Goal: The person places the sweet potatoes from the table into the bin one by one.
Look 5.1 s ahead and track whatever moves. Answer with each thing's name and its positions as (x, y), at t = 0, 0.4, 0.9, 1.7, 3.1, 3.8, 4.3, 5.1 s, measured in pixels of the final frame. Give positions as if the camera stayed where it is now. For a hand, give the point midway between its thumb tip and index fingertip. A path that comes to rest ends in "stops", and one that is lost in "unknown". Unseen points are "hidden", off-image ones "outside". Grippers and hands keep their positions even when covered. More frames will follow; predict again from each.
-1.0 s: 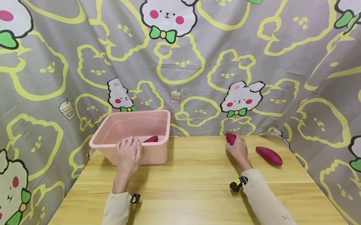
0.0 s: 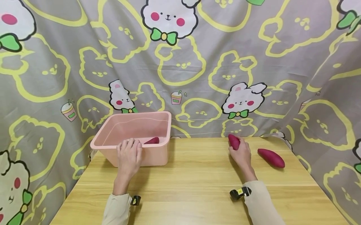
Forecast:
purple sweet potato: (234, 142) (234, 140) (234, 139) (234, 139) (229, 134) (223, 134) (220, 135) (211, 137)
right hand: (236, 142) (236, 140) (236, 140) (235, 139) (230, 134) (225, 135) (220, 135) (212, 137)

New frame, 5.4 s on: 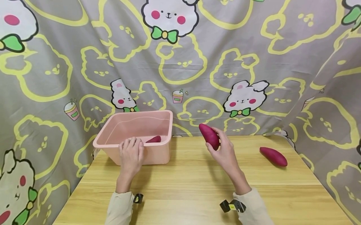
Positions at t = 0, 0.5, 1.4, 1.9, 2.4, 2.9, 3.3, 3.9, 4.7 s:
purple sweet potato: (209, 136) (203, 138) (192, 139) (183, 138) (173, 134) (167, 132) (163, 131) (160, 131) (161, 136)
right hand: (210, 137) (204, 139) (192, 139) (183, 138) (175, 135) (169, 132) (165, 132) (161, 133) (160, 134)

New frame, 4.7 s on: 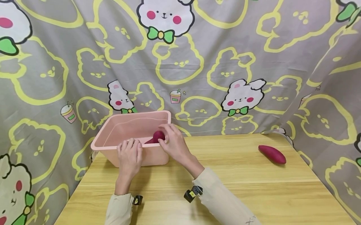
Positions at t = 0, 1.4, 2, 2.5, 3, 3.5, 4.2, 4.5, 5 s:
right hand: (158, 134) (175, 139) (187, 143) (199, 141) (210, 138) (216, 138) (225, 136) (233, 135) (244, 134)

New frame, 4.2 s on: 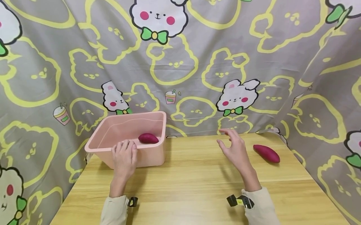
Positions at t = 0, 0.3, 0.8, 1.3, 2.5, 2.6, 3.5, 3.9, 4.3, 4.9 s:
purple sweet potato: (267, 153) (267, 153) (267, 153) (267, 153) (267, 153) (262, 149) (263, 150) (262, 150) (262, 150) (260, 148)
right hand: (220, 137) (228, 135) (238, 134) (249, 135) (266, 144) (266, 146) (267, 151) (267, 151) (266, 150) (265, 148)

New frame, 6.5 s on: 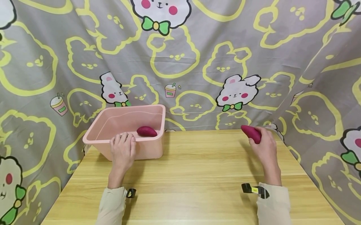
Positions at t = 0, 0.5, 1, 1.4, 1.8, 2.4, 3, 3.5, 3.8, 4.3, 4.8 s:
purple sweet potato: (252, 134) (248, 131) (241, 130) (236, 130) (227, 130) (217, 131) (214, 132) (207, 131) (203, 130) (198, 128) (191, 125)
right hand: (255, 133) (250, 131) (243, 130) (237, 130) (229, 130) (219, 132) (215, 133) (209, 132) (204, 131) (199, 128) (192, 126)

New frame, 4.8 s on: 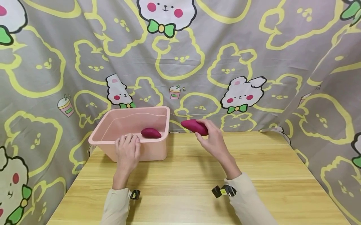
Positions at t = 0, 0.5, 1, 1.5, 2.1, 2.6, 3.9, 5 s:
purple sweet potato: (195, 127) (187, 125) (180, 122) (175, 122) (170, 123) (166, 124) (161, 128) (158, 130)
right hand: (197, 128) (189, 125) (182, 123) (177, 122) (172, 123) (169, 124) (162, 126) (158, 129)

